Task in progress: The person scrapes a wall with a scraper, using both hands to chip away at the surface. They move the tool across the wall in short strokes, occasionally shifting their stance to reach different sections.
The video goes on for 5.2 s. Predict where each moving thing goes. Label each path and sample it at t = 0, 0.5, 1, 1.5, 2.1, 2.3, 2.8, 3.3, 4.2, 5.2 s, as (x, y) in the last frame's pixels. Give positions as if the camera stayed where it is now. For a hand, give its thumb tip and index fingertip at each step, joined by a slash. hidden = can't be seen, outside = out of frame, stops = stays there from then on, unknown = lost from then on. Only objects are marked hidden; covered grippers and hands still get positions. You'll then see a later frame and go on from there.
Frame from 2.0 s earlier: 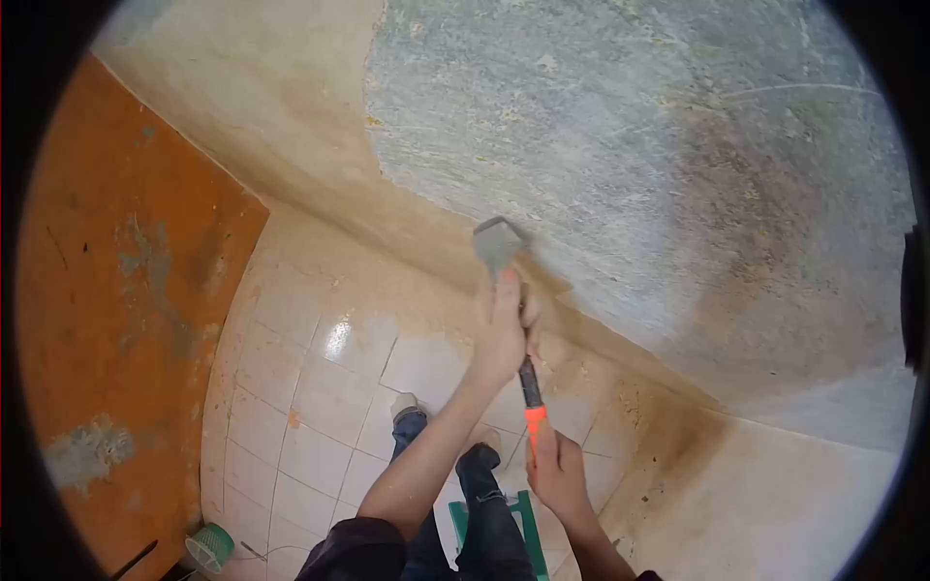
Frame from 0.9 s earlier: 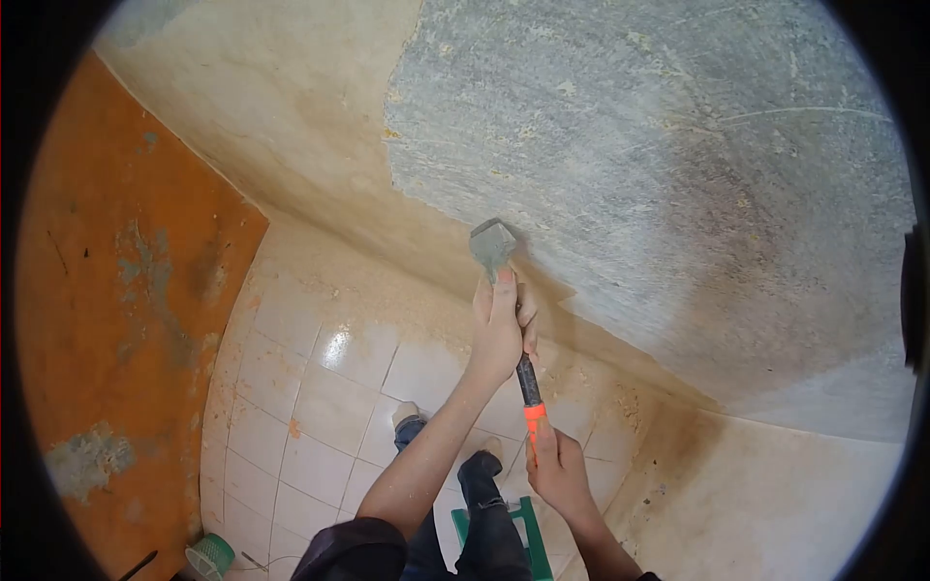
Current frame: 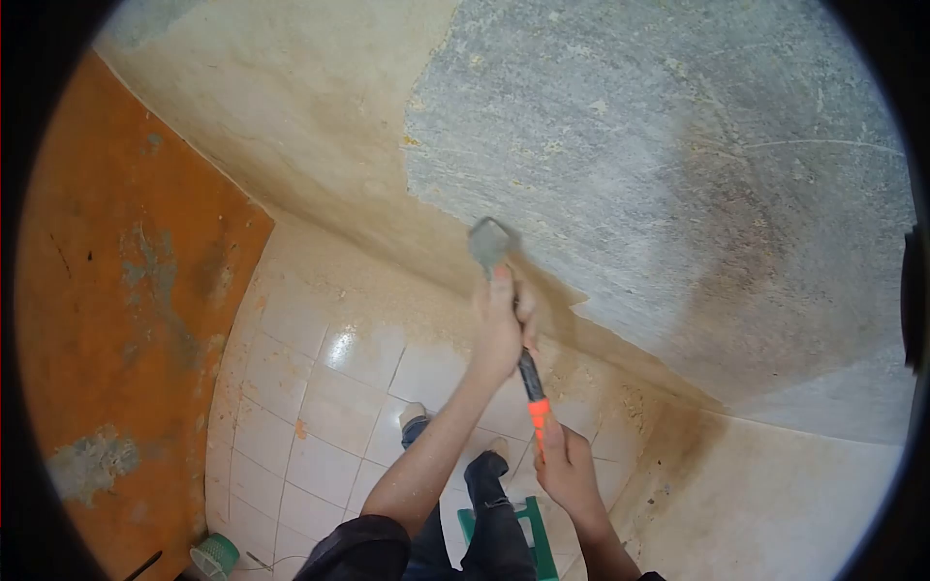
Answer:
long scraper with orange and black handle: (520, 337) (517, 342) (511, 356) (529, 362) (528, 361) (521, 357) (485, 314) (505, 345) (518, 347) (486, 337)
left hand: (501, 265)/(516, 287) (506, 267)/(523, 290) (475, 271)/(514, 290) (488, 281)/(520, 302) (491, 280)/(516, 295) (489, 279)/(521, 299) (443, 247)/(470, 260) (468, 268)/(494, 286) (479, 266)/(505, 285) (456, 259)/(481, 283)
right hand: (547, 426)/(536, 460) (542, 434)/(529, 467) (531, 428)/(508, 464) (557, 419)/(546, 465) (551, 412)/(542, 464) (544, 413)/(530, 458) (527, 375)/(525, 421) (531, 404)/(522, 451) (540, 401)/(533, 439) (516, 411)/(512, 439)

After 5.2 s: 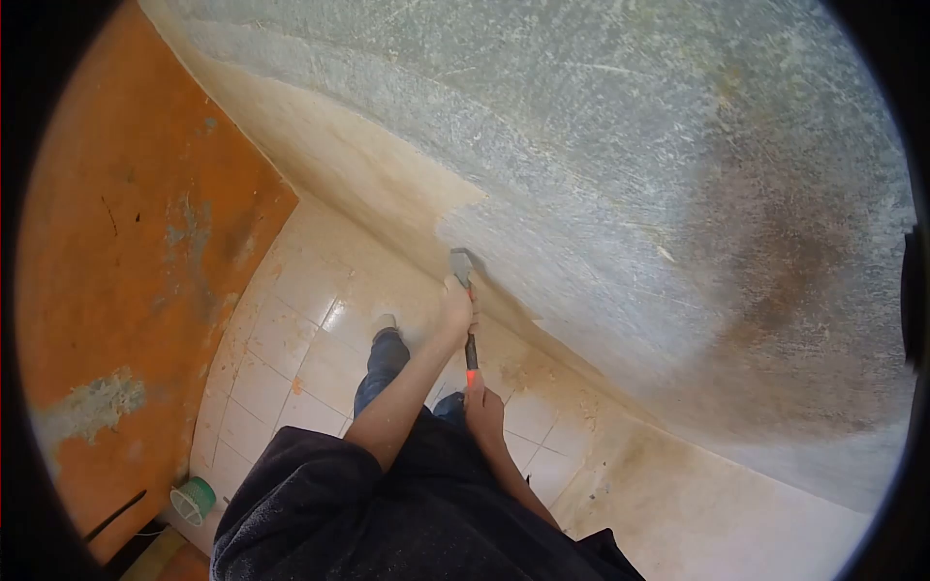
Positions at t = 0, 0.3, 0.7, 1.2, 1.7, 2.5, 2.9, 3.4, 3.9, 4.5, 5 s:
left hand: (458, 283)/(472, 301) (452, 272)/(467, 292) (460, 278)/(474, 295) (459, 284)/(471, 298) (467, 278)/(479, 297) (450, 273)/(463, 293) (457, 274)/(467, 293) (449, 270)/(460, 292) (464, 289)/(464, 291) (469, 276)/(469, 282) (470, 278)/(466, 272)
right hand: (481, 384)/(476, 403) (476, 374)/(469, 400) (491, 378)/(481, 411) (479, 378)/(471, 405) (492, 383)/(482, 414) (479, 376)/(469, 404) (477, 376)/(468, 407) (464, 376)/(458, 396) (460, 385)/(448, 404) (475, 377)/(468, 400) (466, 381)/(456, 404)

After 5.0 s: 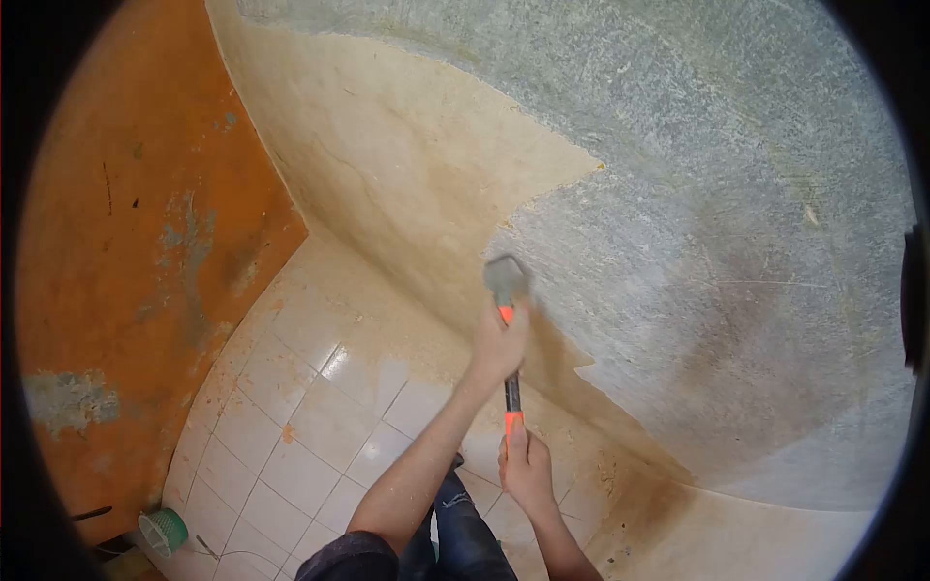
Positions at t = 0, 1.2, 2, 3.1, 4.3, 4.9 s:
long scraper with orange and black handle: (511, 365) (518, 380) (517, 368) (503, 345) (509, 356) (520, 390)
left hand: (529, 306)/(519, 302) (533, 308)/(522, 314) (531, 296)/(520, 308) (501, 276)/(504, 295) (509, 288)/(507, 310) (524, 317)/(521, 335)
right hand: (516, 434)/(500, 463) (516, 435)/(504, 466) (522, 421)/(512, 455) (527, 422)/(503, 440) (531, 423)/(514, 441) (527, 461)/(516, 470)

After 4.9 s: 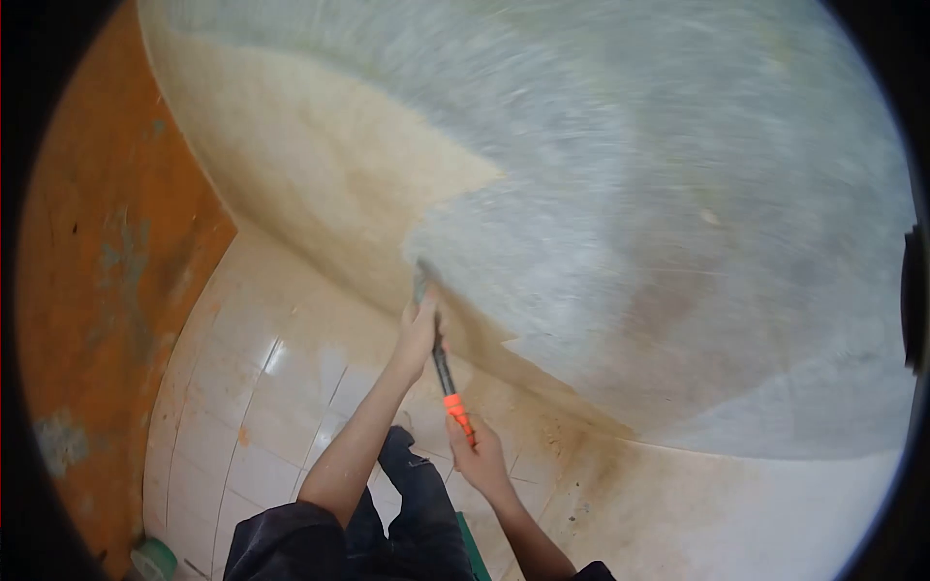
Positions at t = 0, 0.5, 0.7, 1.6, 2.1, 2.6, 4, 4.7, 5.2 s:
long scraper with orange and black handle: (440, 357) (536, 412) (540, 405) (546, 403) (537, 399) (539, 399) (535, 394) (528, 383) (532, 391)
left hand: (435, 290)/(436, 307) (536, 368)/(529, 367) (539, 370)/(541, 371) (541, 369)/(549, 382) (529, 362)/(538, 378) (530, 364)/(540, 380) (513, 346)/(535, 354) (497, 330)/(517, 341) (514, 342)/(529, 358)
right hand: (456, 422)/(449, 432) (543, 448)/(526, 464) (547, 440)/(535, 460) (552, 443)/(544, 460) (548, 441)/(540, 459) (548, 439)/(536, 458) (551, 435)/(544, 459) (556, 426)/(547, 449) (550, 434)/(545, 457)

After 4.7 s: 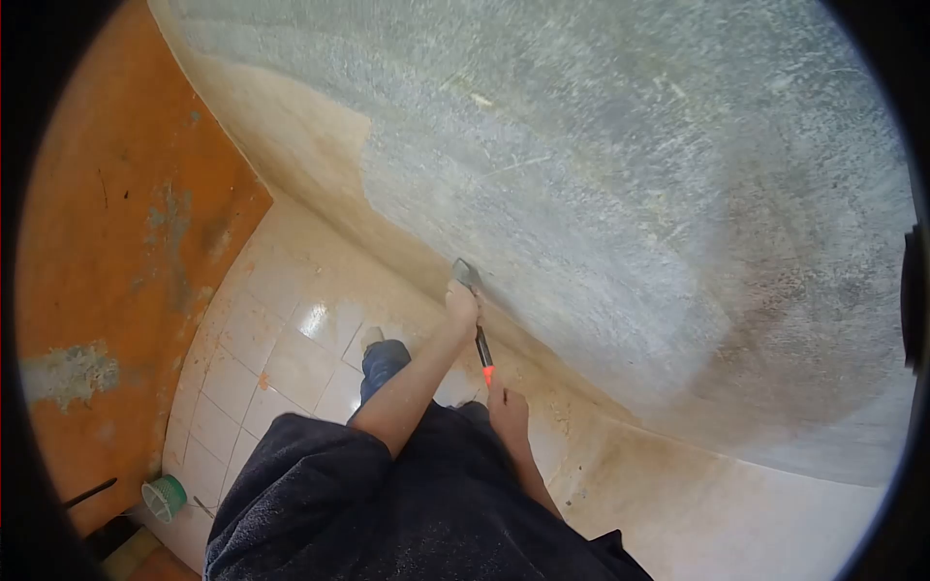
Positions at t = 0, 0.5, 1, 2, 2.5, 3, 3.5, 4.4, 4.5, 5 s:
long scraper with orange and black handle: (480, 334) (491, 346) (494, 350) (494, 344) (483, 337) (484, 343) (478, 348) (467, 341) (475, 346) (469, 342)
left hand: (457, 281)/(474, 293) (478, 296)/(489, 312) (482, 297)/(488, 310) (480, 292)/(483, 303) (467, 285)/(472, 296) (465, 284)/(474, 298) (477, 303)/(483, 312) (466, 292)/(471, 302) stops
right hand: (498, 379)/(495, 405) (505, 392)/(501, 417) (505, 390)/(501, 415) (511, 390)/(506, 412) (502, 390)/(499, 405) (499, 389)/(490, 402) (485, 387)/(472, 404) (476, 380)/(464, 399) (481, 389)/(467, 407) (478, 381)/(464, 400)

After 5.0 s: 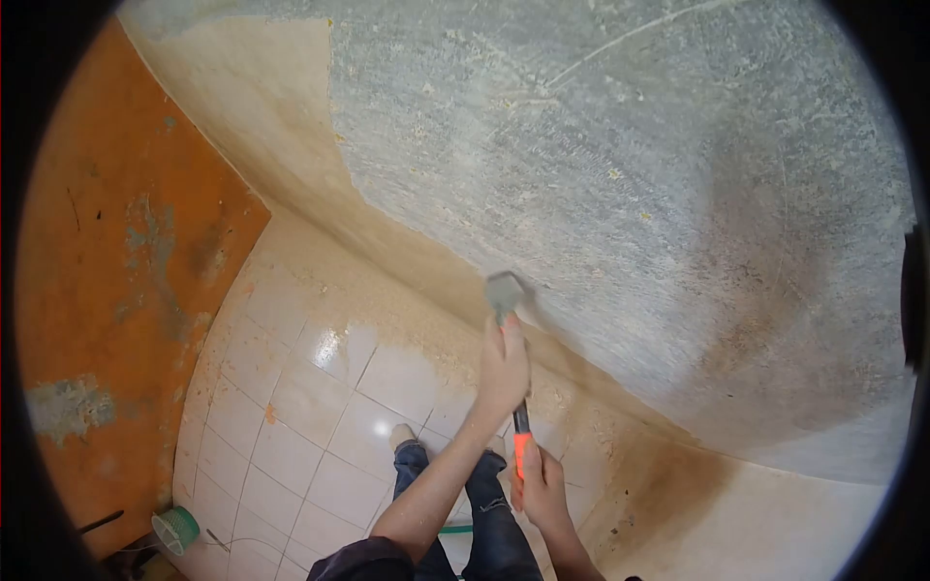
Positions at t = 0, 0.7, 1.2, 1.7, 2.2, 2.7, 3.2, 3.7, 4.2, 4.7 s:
long scraper with orange and black handle: (517, 388) (501, 373) (498, 379) (480, 373) (463, 355) (470, 363) (433, 339) (470, 366) (556, 414) (548, 401)
left hand: (514, 321)/(519, 327) (485, 296)/(495, 311) (489, 295)/(499, 314) (469, 287)/(478, 310) (448, 267)/(459, 290) (451, 274)/(464, 295) (419, 256)/(429, 282) (460, 277)/(473, 302) (563, 352)/(563, 366) (544, 339)/(550, 349)
right hand: (533, 443)/(513, 468) (522, 427)/(507, 455) (508, 430)/(492, 460) (494, 431)/(478, 463) (481, 412)/(465, 439) (482, 429)/(463, 454) (456, 403)/(442, 428) (481, 431)/(465, 444) (560, 472)/(542, 496) (557, 454)/(548, 480)

